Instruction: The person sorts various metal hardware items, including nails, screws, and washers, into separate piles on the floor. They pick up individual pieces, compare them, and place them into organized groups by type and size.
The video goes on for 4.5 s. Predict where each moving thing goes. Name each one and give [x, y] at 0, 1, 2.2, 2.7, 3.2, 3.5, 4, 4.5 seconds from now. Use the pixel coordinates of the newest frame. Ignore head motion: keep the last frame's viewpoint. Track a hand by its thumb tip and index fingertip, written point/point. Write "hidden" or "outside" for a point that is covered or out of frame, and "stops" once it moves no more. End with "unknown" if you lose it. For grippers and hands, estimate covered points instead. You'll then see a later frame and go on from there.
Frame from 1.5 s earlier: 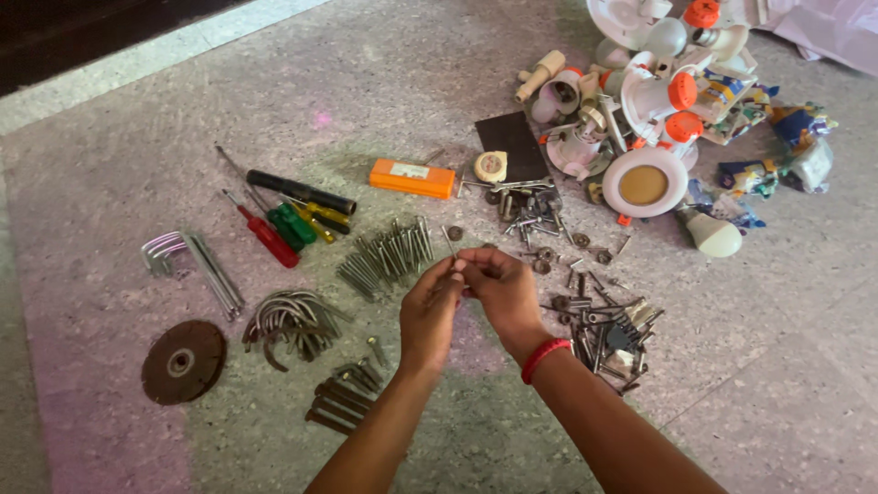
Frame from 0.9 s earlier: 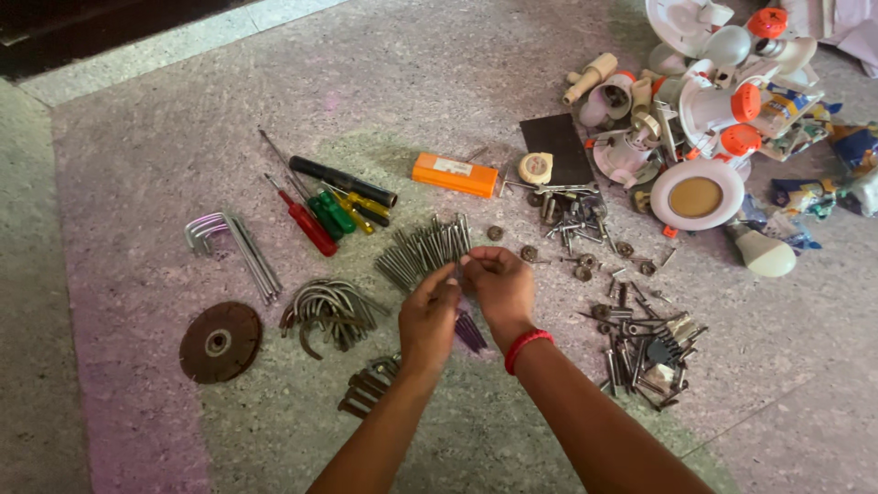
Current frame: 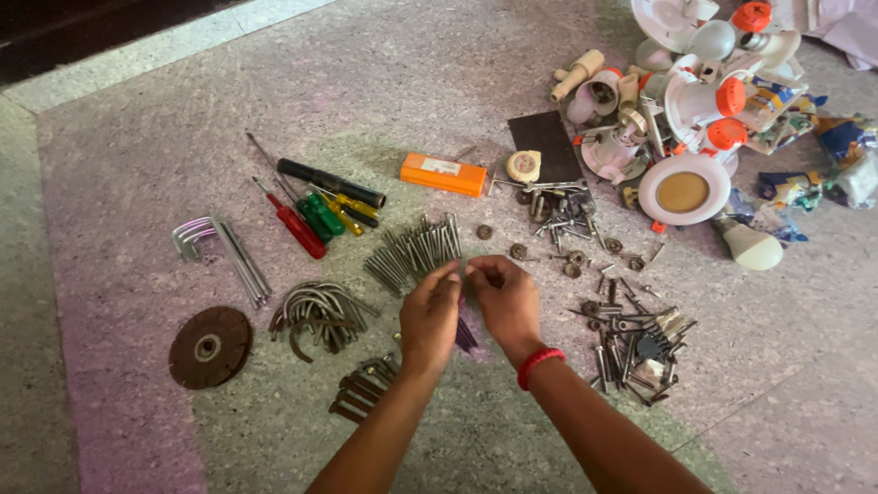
thin dark nail: hidden hidden hidden [576, 226] [500, 274] [479, 297] [477, 303] [478, 308]
left hand: [455, 280]/[459, 266] [540, 283]/[534, 259] [525, 276]/[519, 258] [533, 292]/[526, 273] [512, 343]/[520, 329] [503, 351]/[517, 345] [493, 365]/[500, 347] [492, 367]/[500, 348]
right hand: [472, 270]/[472, 266] [565, 230]/[576, 214] [590, 229]/[597, 231] [586, 225]/[586, 223] [505, 304]/[503, 286] [488, 321]/[489, 305] [487, 326]/[489, 312] [483, 328]/[486, 314]

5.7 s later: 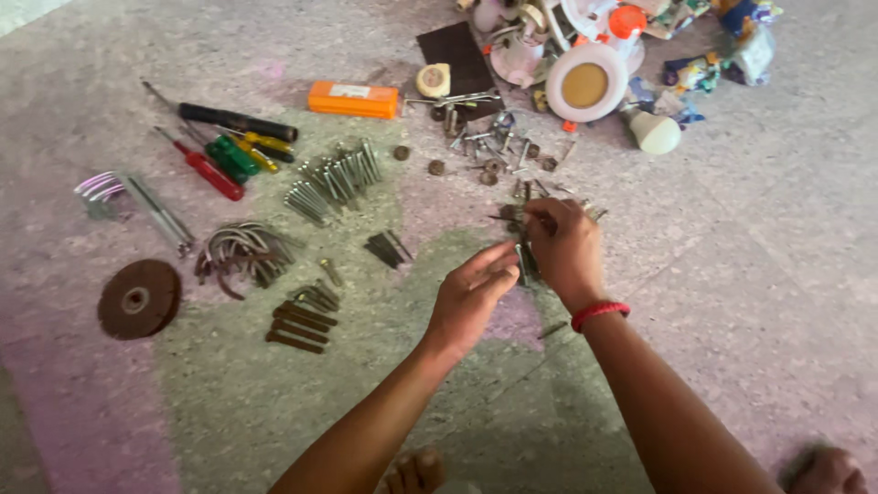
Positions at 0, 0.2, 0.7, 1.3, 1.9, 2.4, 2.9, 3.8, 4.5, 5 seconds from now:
thin dark nail: hidden hidden hidden [531, 194] [448, 221] [405, 238] [399, 243] stops
left hand: [512, 273]/[510, 243] [538, 268]/[534, 235] [549, 263]/[544, 235] [529, 264]/[529, 237] [470, 266]/[475, 251] [424, 277]/[436, 263] [416, 282]/[429, 276] [473, 264]/[476, 252] [512, 261]/[512, 243] [514, 262]/[511, 242]
right hand: [530, 217]/[529, 206] [550, 211]/[547, 204] [552, 222]/[551, 215] [534, 202]/[532, 201] [451, 233]/[449, 225] [411, 245]/[410, 235] [400, 253]/[401, 241] [513, 228]/[515, 212] [535, 236]/[546, 228] [543, 236]/[545, 225]

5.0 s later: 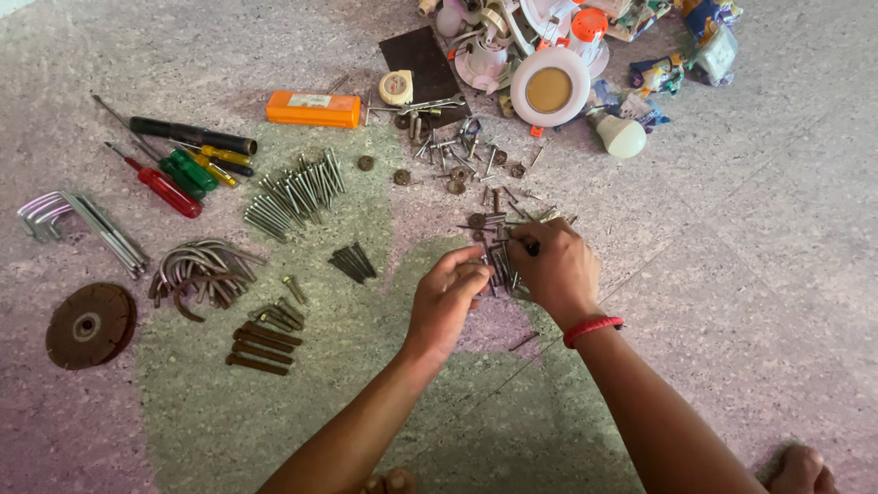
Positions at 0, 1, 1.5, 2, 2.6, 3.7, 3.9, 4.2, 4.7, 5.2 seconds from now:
thin dark nail: hidden [397, 252] [360, 252] [345, 266] [345, 266] hidden hidden hidden hidden hidden
thin dark nail: [471, 226] [471, 226] [471, 226] [471, 226] [471, 226] [471, 226] [471, 226] [471, 226] [504, 215] [444, 241]
left hand: [483, 273]/[481, 252] [390, 285]/[400, 266] [360, 299]/[376, 290] [306, 286]/[324, 276] [300, 284]/[319, 270] [436, 247]/[447, 248] [445, 239]/[455, 238] [456, 246]/[466, 242] [444, 244]/[455, 241] [428, 252]/[441, 260]
right hand: [512, 244]/[515, 233] [403, 254]/[405, 239] [369, 259]/[375, 247] [371, 249]/[370, 242] [370, 253]/[366, 239] [493, 235]/[493, 221] [499, 236]/[497, 220] [501, 236]/[499, 226] [516, 213]/[510, 207] [451, 226]/[452, 216]

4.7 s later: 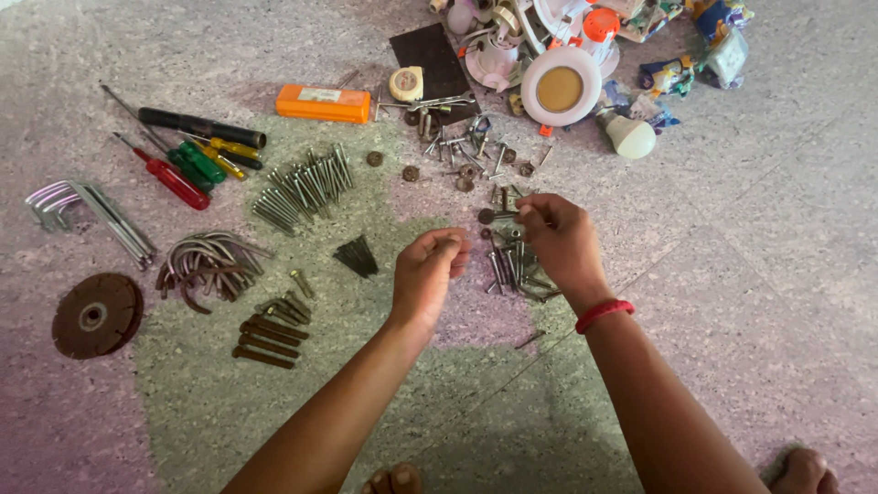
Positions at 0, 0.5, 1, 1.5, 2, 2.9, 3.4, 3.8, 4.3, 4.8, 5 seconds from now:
thin dark nail: [513, 211] [452, 236] [406, 229] [373, 238] [370, 249] hidden hidden hidden hidden hidden hidden
thin dark nail: hidden hidden hidden hidden hidden hidden hidden hidden hidden [499, 201] [480, 202]
left hand: [452, 239]/[464, 236] [437, 247]/[450, 255] [389, 257]/[402, 257] [365, 277]/[381, 283] [317, 275]/[333, 274] [376, 252]/[386, 247] [424, 248]/[429, 244] [438, 252]/[444, 250] [441, 252]/[450, 249] [427, 254]/[436, 252] [421, 258]/[431, 256]
right hand: [526, 210]/[519, 204] [461, 221]/[462, 211] [408, 245]/[405, 243] [377, 252]/[384, 248] [375, 260]/[382, 256] [429, 251]/[431, 245] [531, 233]/[526, 223] [527, 243]/[523, 230] [525, 238]/[523, 230] [504, 216]/[507, 210] [486, 219]/[490, 210]

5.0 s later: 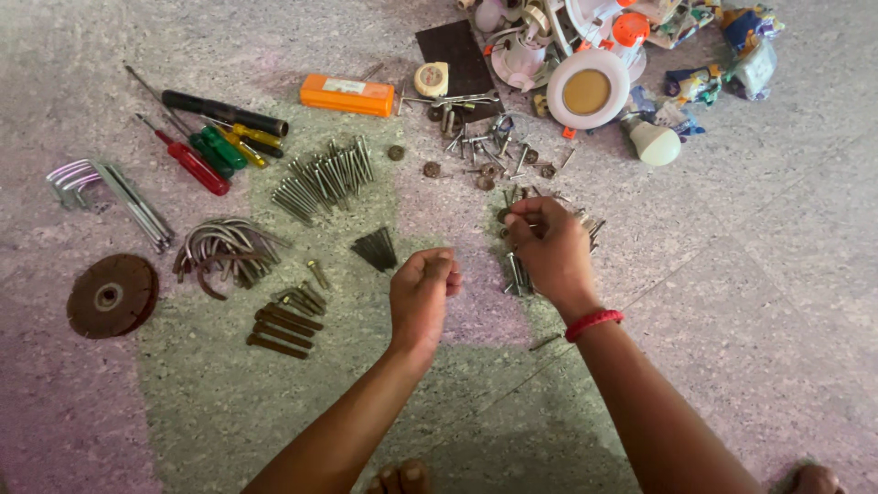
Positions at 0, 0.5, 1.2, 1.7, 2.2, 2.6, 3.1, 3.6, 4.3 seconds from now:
thin dark nail: [506, 203] [435, 229] [399, 240] [395, 243] [393, 242] hidden hidden hidden hidden
left hand: [444, 256]/[453, 255] [400, 263]/[407, 257] [371, 268]/[376, 267] [367, 267]/[372, 264] [370, 268]/[373, 264] [397, 248]/[404, 254] [445, 245]/[452, 248] [465, 252]/[470, 257] [455, 256]/[461, 259]
right hand: [512, 220]/[516, 212] [441, 252]/[445, 241] [403, 255]/[410, 247] [400, 254]/[404, 243] [413, 262]/[407, 242] [448, 251]/[444, 236] [552, 221]/[554, 207] [547, 209]/[546, 203] [558, 214]/[552, 215]

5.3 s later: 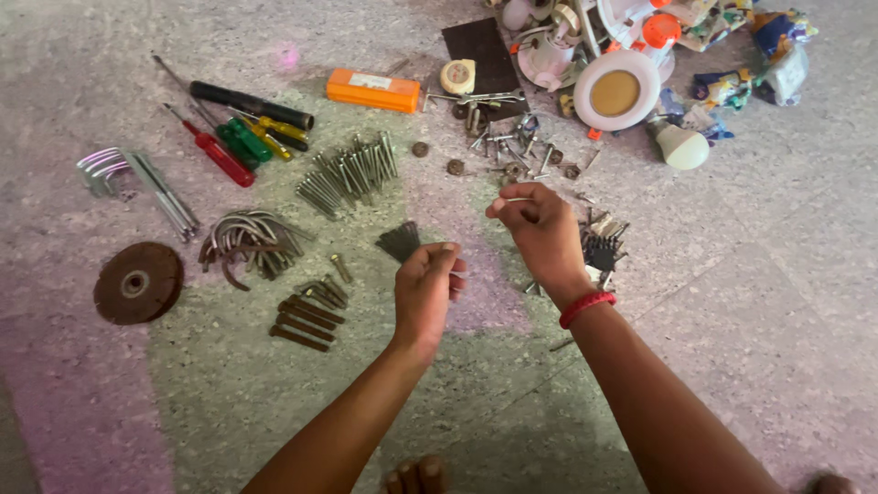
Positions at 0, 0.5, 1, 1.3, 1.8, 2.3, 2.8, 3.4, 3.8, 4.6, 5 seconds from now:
thin dark nail: [499, 198] [441, 219] [426, 233] [424, 234] [421, 230] [421, 230] [421, 230] [421, 230] [421, 230] [421, 230] hidden
thin dark nail: hidden hidden hidden hidden hidden hidden hidden hidden hidden [544, 195] [466, 218]
left hand: [450, 248]/[459, 252] [389, 256]/[396, 258] [384, 259]/[392, 254] [386, 259]/[397, 256] [391, 259]/[398, 256] [420, 243]/[428, 242] [451, 239]/[458, 240] [509, 247]/[512, 241] [520, 252]/[526, 248] [502, 246]/[510, 243] [408, 236]/[417, 236]
right hand: [501, 205]/[504, 195] [438, 226]/[436, 214] [426, 236]/[431, 222] [426, 238]/[425, 225] [431, 243]/[429, 227] [480, 228]/[479, 216] [551, 211]/[548, 200] [551, 225]/[547, 210] [552, 229]/[547, 221] [539, 214]/[546, 202] [466, 226]/[473, 216]

